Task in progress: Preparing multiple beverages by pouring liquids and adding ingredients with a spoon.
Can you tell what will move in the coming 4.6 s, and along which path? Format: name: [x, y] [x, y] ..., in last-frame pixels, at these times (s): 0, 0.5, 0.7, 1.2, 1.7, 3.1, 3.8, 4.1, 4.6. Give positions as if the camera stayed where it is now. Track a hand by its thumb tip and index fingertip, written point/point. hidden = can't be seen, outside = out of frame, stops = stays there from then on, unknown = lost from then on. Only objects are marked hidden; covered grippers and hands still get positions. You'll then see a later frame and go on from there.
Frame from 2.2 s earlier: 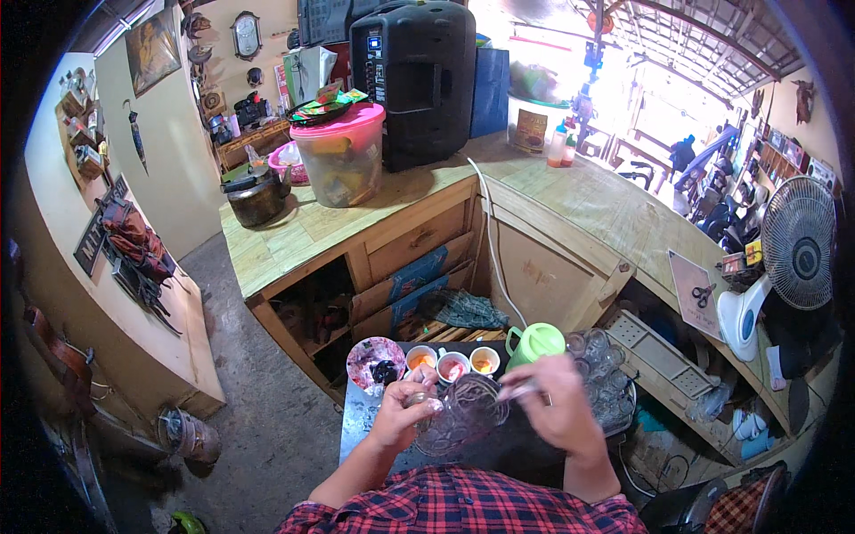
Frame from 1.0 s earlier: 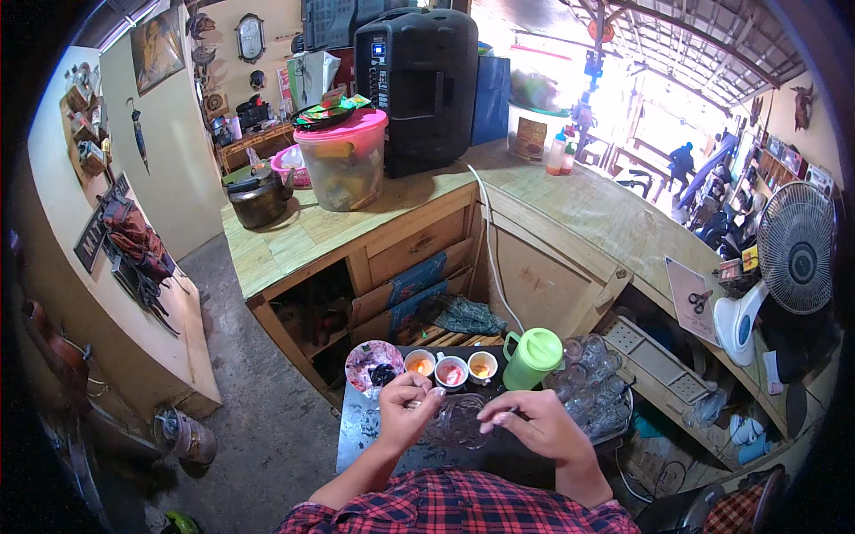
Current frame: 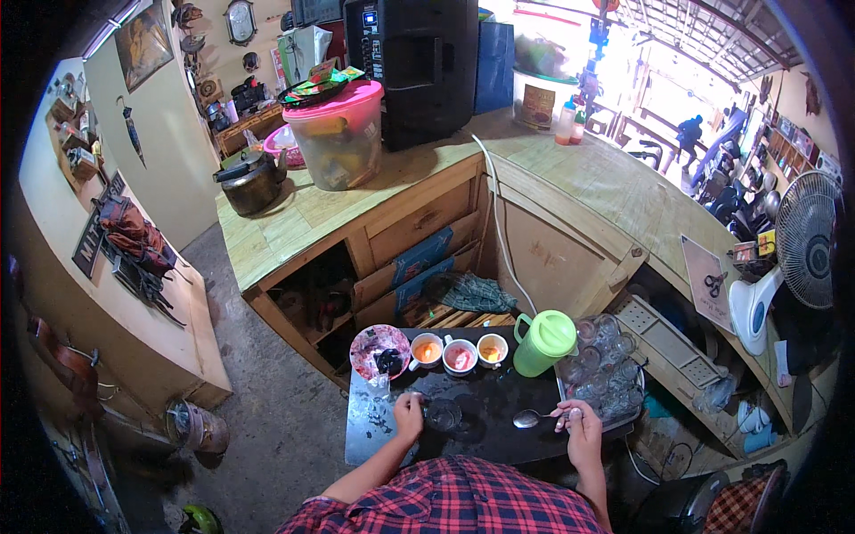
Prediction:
clear patterned glass mug: [442, 415] [444, 414] [444, 414] [444, 414] [444, 414] [444, 414] [444, 414] [444, 414] [459, 395]
metal spoon: [541, 417] [542, 403] [545, 410] [530, 400] [501, 398] [493, 408] [506, 402] [514, 403] [503, 411]
small plastic bag of dark paste: [386, 362] [390, 354] [387, 352] [362, 348] [409, 385] [427, 401] [380, 355] stops
left hand: [413, 394]/[416, 399] [395, 363]/[383, 358] [379, 359]/[376, 356] [351, 350]/[351, 341] [411, 391]/[409, 365] [437, 403]/[431, 382] [391, 366]/[373, 349] [415, 413]/[420, 385] [444, 418]/[421, 414]
right hand: [577, 405]/[562, 405] [579, 396]/[565, 395] [581, 400]/[567, 399] [574, 388]/[558, 389] [554, 391]/[543, 390] [540, 404]/[533, 400] [557, 405]/[553, 399] [563, 403]/[561, 397] [545, 419]/[548, 415]

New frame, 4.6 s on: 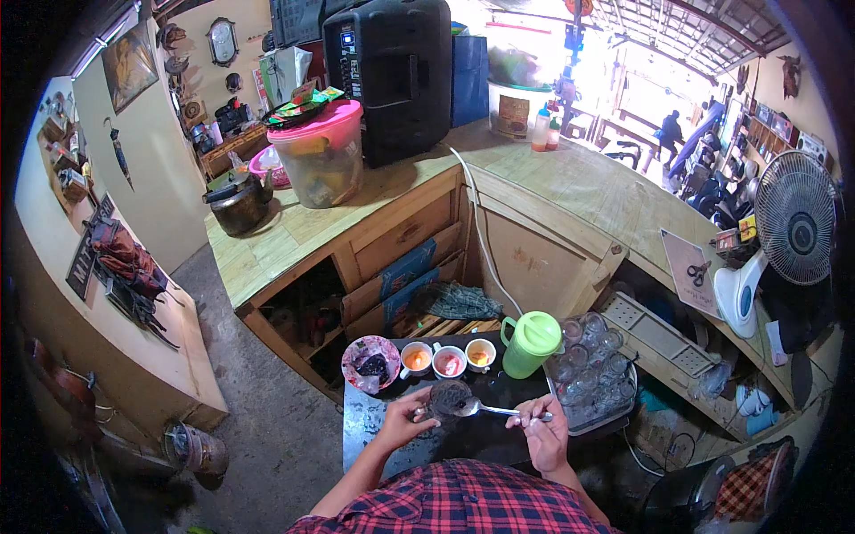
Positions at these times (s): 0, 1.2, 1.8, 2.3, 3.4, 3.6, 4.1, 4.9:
clear patterned glass mug: [449, 399] [454, 415] [456, 415] [451, 423] [462, 421] [463, 417] [466, 418] [462, 395]
metal spoon: [492, 410] [473, 423] [465, 420] [461, 432] [481, 415] [492, 412] [489, 423] [474, 412]
left hand: [437, 423]/[414, 421] [431, 436]/[402, 430] [434, 435]/[404, 427] [426, 444]/[398, 431] [437, 439]/[408, 433] [439, 437]/[415, 431] [444, 440]/[425, 433] [444, 416]/[426, 417]
right hand: [534, 415]/[536, 411] [507, 434]/[488, 426] [500, 434]/[479, 421] [493, 446]/[472, 439] [497, 410]/[492, 396] [508, 409]/[503, 374] [499, 427]/[503, 374] [497, 413]/[486, 408]

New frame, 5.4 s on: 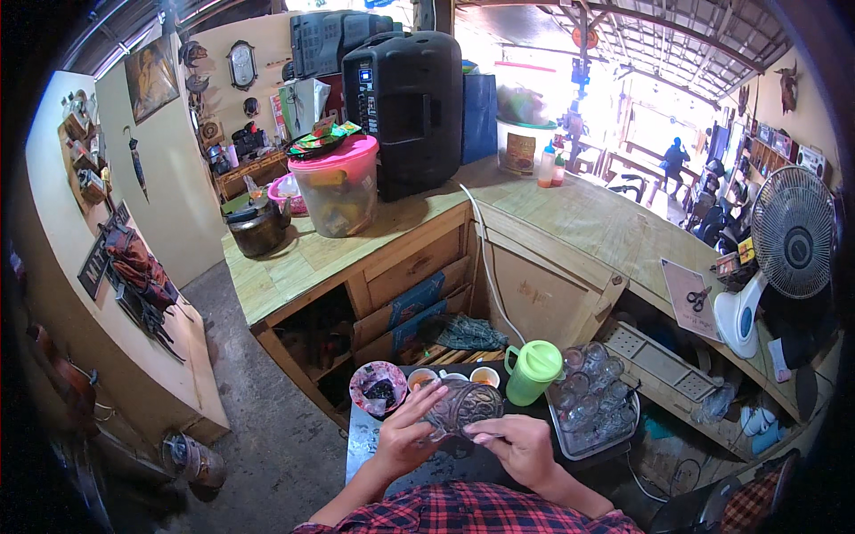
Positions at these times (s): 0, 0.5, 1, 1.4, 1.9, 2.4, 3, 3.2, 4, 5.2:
clear patterned glass mug: [466, 410] [470, 422] [471, 436] [473, 439] [475, 433] [467, 428] [455, 424] [457, 424] [461, 428] [464, 426]
metal spoon: [472, 430] [479, 425] [488, 437] [502, 432] [506, 427] [488, 427] [481, 432] [475, 435] [483, 439] [500, 439]
left hand: [446, 434]/[430, 434] [448, 449]/[420, 446] [445, 458]/[412, 450] [444, 454]/[419, 450] [449, 453]/[425, 449] [448, 449]/[414, 447] [440, 446]/[411, 443] [441, 446]/[415, 442] stops
right hand: [484, 434]/[484, 422] [495, 428]/[486, 411] [501, 441]/[493, 425] [513, 438]/[508, 425] [519, 428]/[516, 419] [501, 424]/[498, 418] [501, 433]/[491, 409] [495, 433]/[485, 420] [503, 437]/[493, 438] [510, 438]/[513, 437]

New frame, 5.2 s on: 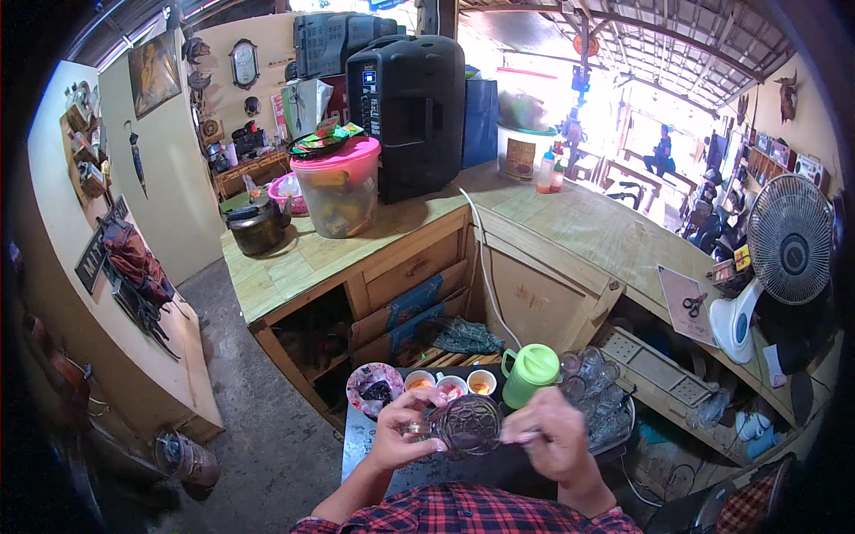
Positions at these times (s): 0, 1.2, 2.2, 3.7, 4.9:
clear patterned glass mug: [466, 426] [480, 438] [471, 425] [472, 436] [467, 426]
metal spoon: [504, 438] [517, 423] [505, 447] [510, 443] [496, 426]
right hand: [513, 438]/[516, 437] [527, 416]/[520, 417] [520, 447]/[513, 437] [514, 434]/[519, 433] [515, 425]/[511, 421]

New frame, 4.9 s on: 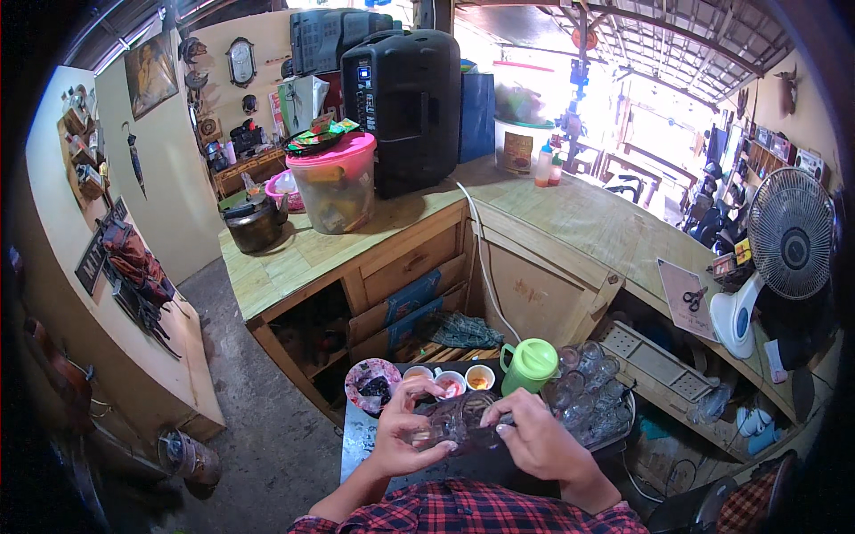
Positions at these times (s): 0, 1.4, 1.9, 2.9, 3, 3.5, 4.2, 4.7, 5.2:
clear patterned glass mug: [461, 422] [439, 399] [441, 401] [443, 420] [447, 424] [456, 424] [459, 423] [448, 440] [454, 437]
metal spoon: [490, 423] [488, 416] [484, 404] [496, 392] [496, 389] [503, 383] [481, 411] [480, 414] [494, 402]
left hand: [453, 444]/[430, 440] [450, 436]/[450, 445] [449, 435]/[440, 438] [420, 419]/[410, 415] [426, 416]/[421, 411] [448, 409]/[438, 417] [435, 421]/[421, 425] [417, 405]/[445, 397] [420, 413]/[434, 412]
right hand: [510, 422]/[505, 417] [513, 409]/[495, 412] [511, 395]/[504, 402] [511, 377]/[500, 364] [501, 382]/[491, 376] [512, 356]/[498, 367] [497, 403]/[492, 403] [496, 409]/[483, 408] [510, 398]/[498, 385]

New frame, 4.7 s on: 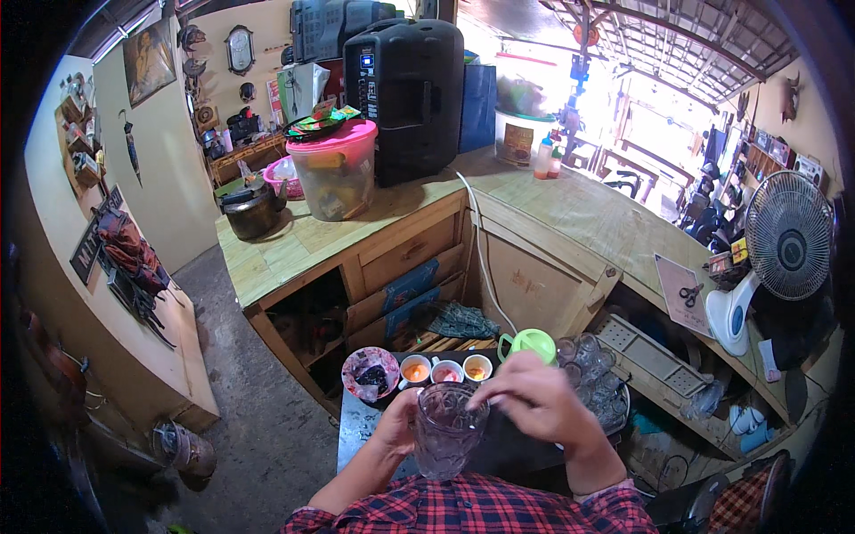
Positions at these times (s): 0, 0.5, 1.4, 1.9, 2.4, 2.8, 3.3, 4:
clear patterned glass mug: [448, 429] [458, 425] [463, 385] [496, 400] [517, 420] [498, 406] [479, 419] [484, 411]
metal spoon: [484, 400] [498, 388] [503, 410] [518, 422] [543, 404] [575, 405] [572, 402] [544, 390]
left hand: [417, 393]/[445, 385] [421, 401]/[435, 400] [465, 429]/[466, 435] [468, 436]/[452, 431] [486, 445]/[467, 443] [486, 433]/[473, 438] [472, 441]/[462, 445] [423, 427]/[406, 412]
right hand: [500, 396]/[487, 394] [514, 384]/[502, 371] [542, 393]/[519, 406] [534, 417]/[526, 413] [573, 389]/[561, 386] [611, 401]/[607, 392] [605, 402]/[595, 391] [586, 381]/[576, 374]

